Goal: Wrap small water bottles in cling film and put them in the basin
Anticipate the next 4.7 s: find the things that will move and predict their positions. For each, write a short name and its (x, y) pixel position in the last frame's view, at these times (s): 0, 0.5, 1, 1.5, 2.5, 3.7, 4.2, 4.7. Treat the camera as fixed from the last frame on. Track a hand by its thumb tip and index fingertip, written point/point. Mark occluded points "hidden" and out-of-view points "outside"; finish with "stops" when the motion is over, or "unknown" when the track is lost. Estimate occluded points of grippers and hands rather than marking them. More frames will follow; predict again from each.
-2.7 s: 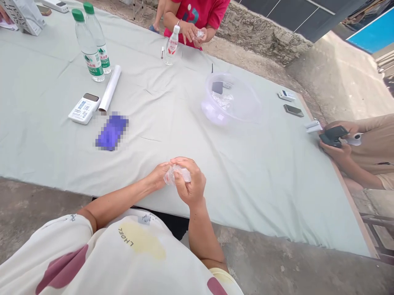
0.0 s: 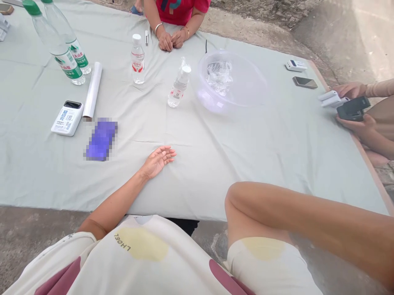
sheet of clear cling film: hidden hidden hidden (172, 153) (169, 163) (172, 166) (169, 162) (170, 161)
left hand: (166, 153)/(169, 149) (166, 152)/(169, 148) (166, 151)/(169, 148) (166, 152)/(168, 150) (127, 166)/(122, 155) (160, 174)/(152, 146) (161, 172)/(150, 144) (162, 170)/(153, 142)

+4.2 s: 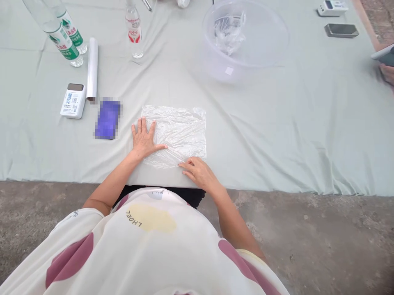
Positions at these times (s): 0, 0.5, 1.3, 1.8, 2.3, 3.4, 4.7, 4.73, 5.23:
small red-label water bottle: (134, 30) (134, 30) (132, 25) (152, 70) (155, 126) (150, 138) (172, 139) (173, 139) (177, 137)
sheet of clear cling film: (175, 136) (176, 135) (174, 134) (174, 134) (174, 134) (175, 135) (182, 142) (183, 143) (187, 140)
left hand: (168, 148)/(154, 121) (169, 145)/(157, 118) (139, 38)/(124, 30) (151, 67)/(145, 71) (147, 125)/(147, 124) (145, 156)/(146, 158) (178, 179)/(182, 169) (178, 179)/(182, 169) (172, 183)/(176, 179)
right hand: (185, 171)/(179, 168) (184, 149)/(181, 143) (199, 153)/(197, 144) (194, 141)/(196, 131) (150, 134)/(162, 120) (132, 129)/(142, 132) (203, 118)/(199, 115) (204, 118)/(200, 114) (172, 133)/(176, 125)

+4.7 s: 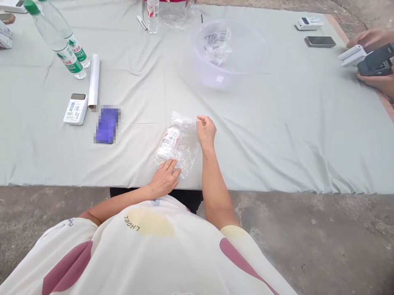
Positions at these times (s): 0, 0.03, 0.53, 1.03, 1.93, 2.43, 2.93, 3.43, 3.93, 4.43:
small red-label water bottle: (169, 142) (170, 142) (176, 139) (185, 142) (207, 151) (208, 162) (191, 171) (164, 142) (169, 69) (163, 18)
sheet of clear cling film: (179, 145) (180, 145) (183, 142) (186, 146) (202, 152) (205, 163) (196, 172) (179, 147) (180, 77) (170, 73)
left hand: (176, 180)/(179, 171) (176, 181)/(179, 171) (168, 183)/(173, 180) (177, 156)/(178, 145) (202, 179)/(214, 182) (192, 182)/(199, 166) (176, 168)/(187, 163) (171, 132)/(179, 135) (175, 134)/(181, 134) (177, 136)/(182, 135)
right hand: (197, 121)/(193, 119) (198, 121)/(195, 118) (169, 135)/(172, 128) (189, 136)/(195, 129) (205, 130)/(206, 135) (219, 142)/(224, 135) (221, 161)/(217, 157) (186, 141)/(178, 139) (192, 39)/(184, 39) (167, 38)/(176, 37)

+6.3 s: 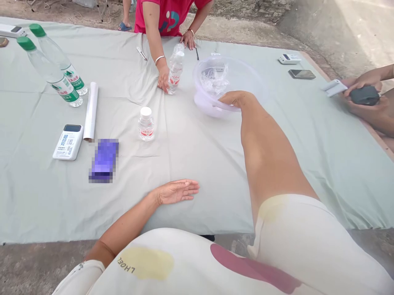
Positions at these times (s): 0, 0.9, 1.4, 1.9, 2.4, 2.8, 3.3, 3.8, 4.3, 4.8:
sheet of clear cling film: hidden (179, 165) (187, 170) (187, 180) (190, 176) (174, 176) (180, 178) (181, 180) (173, 180) (175, 188)
left hand: (190, 184)/(198, 185) (174, 169)/(176, 165) (178, 187)/(176, 180) (159, 174)/(160, 173) (183, 187)/(178, 184) (146, 173)/(142, 172) (146, 173)/(140, 170) (159, 178)/(151, 182) (126, 178)/(129, 179) (155, 192)/(159, 173)
right hand: (213, 90)/(220, 94) (191, 205)/(185, 204) (193, 174)/(190, 178) (204, 168)/(206, 175) (205, 166)/(205, 173) (204, 164)/(202, 168) (217, 163)/(219, 156) (165, 183)/(170, 159) stops

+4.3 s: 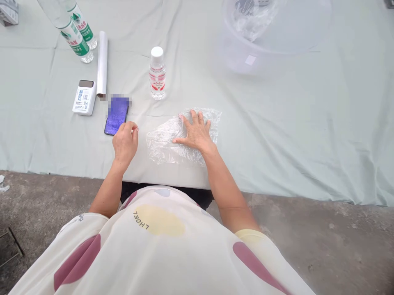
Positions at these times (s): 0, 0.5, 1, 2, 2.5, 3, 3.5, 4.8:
small red-label water bottle: (158, 75) (158, 75) (158, 75) (164, 120) (167, 137) (168, 140) (167, 137) (167, 136)
sheet of clear cling film: (182, 137) (182, 141) (178, 145) (178, 145) (178, 145) (178, 145) (181, 141) (185, 139)
left hand: (137, 131)/(139, 132) (163, 150)/(168, 132) (159, 158)/(156, 126) (163, 157)/(162, 120) (160, 157)/(159, 122) (161, 159)/(151, 133) (167, 158)/(154, 141) (167, 164)/(172, 168)
right hand: (172, 141)/(180, 116) (172, 141)/(179, 118) (199, 102)/(206, 93) unknown

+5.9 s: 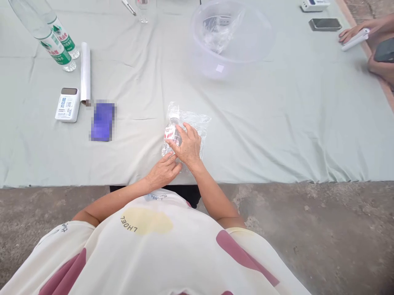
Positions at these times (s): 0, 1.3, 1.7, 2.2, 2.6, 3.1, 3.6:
small red-label water bottle: (172, 137) (206, 138) (205, 146) (204, 148) (175, 137) (179, 72) (172, 62)
sheet of clear cling film: (183, 135) (206, 136) (205, 146) (204, 148) (175, 138) (178, 74) (172, 62)
left hand: (177, 168)/(182, 168) (201, 164)/(216, 161) (193, 163)/(203, 151) (188, 167)/(193, 145) (167, 125)/(182, 133) (169, 124)/(178, 124) (174, 127)/(181, 127)
right hand: (167, 139)/(175, 127) (203, 115)/(210, 106) (213, 121)/(209, 126) (230, 117)/(225, 126) (160, 133)/(170, 138) (181, 37)/(184, 49) (166, 22)/(171, 33)

